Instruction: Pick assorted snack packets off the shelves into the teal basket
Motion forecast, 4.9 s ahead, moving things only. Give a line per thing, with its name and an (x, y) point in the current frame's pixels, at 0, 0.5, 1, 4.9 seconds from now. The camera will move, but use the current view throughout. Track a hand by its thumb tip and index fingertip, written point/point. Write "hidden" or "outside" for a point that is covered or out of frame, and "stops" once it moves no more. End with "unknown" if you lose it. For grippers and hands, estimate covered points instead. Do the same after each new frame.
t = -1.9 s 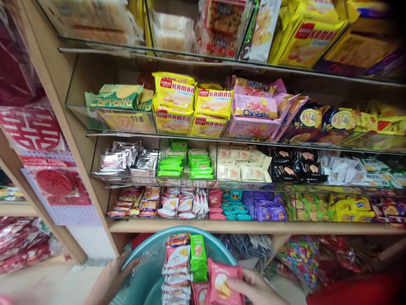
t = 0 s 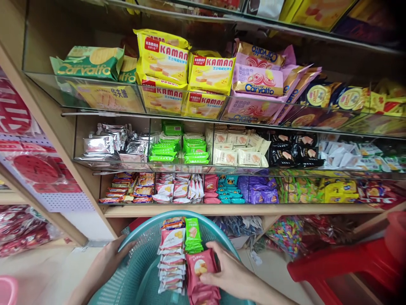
teal plastic basket: (170, 269) (169, 271) (170, 275) (177, 253)
left hand: (135, 240)/(134, 243) (135, 240)/(135, 243) (135, 240)/(134, 243) (123, 253)/(133, 243)
right hand: (204, 281)/(205, 246) (209, 293)/(206, 238) (208, 302)/(208, 240) (224, 173)/(224, 167)

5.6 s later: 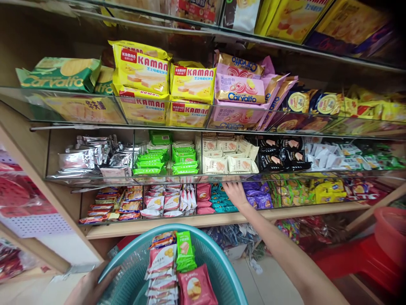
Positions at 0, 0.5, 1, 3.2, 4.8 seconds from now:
teal plastic basket: hidden hidden (169, 285) outside outside
small teal snack packet: hidden (222, 194) (223, 205) (237, 236) (268, 289)
right hand: (228, 186)/(219, 180) (227, 199)/(225, 192) (225, 203)/(230, 207) (240, 236)/(240, 232) (275, 282)/(269, 270)

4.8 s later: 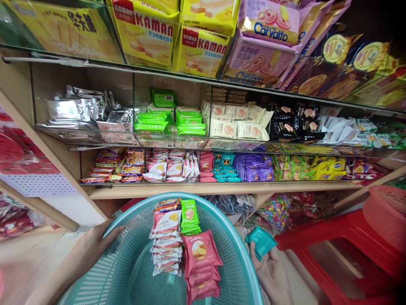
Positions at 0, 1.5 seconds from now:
teal plastic basket: (164, 263) (154, 271)
small teal snack packet: (261, 242) (159, 292)
left hand: (124, 224)/(123, 227) outside/(171, 261)
right hand: (268, 238)/(264, 228) (173, 285)/(171, 247)

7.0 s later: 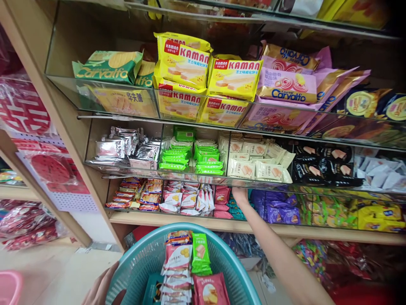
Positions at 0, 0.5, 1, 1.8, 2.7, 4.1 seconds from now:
teal plastic basket: hidden hidden (179, 283) outside stops
small teal snack packet: hidden (242, 196) (248, 212) (161, 285) (142, 304) (151, 292)

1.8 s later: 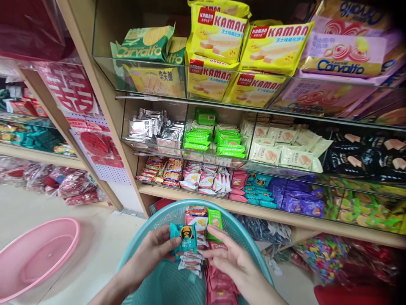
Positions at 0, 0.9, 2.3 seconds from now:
small teal snack packet: (184, 238) (167, 252) (173, 246)
left hand: (184, 236)/(183, 241) (172, 246)/(171, 242) (177, 236)/(175, 233)
right hand: (215, 253)/(208, 228) (245, 242)/(240, 230) (251, 243)/(244, 233)

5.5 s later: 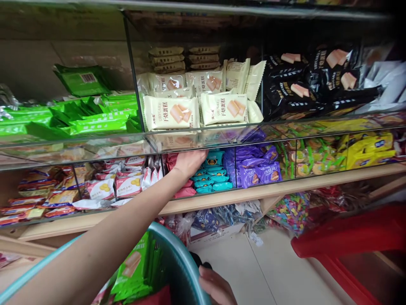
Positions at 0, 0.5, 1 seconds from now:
small teal snack packet: (213, 158) (213, 158) (219, 167)

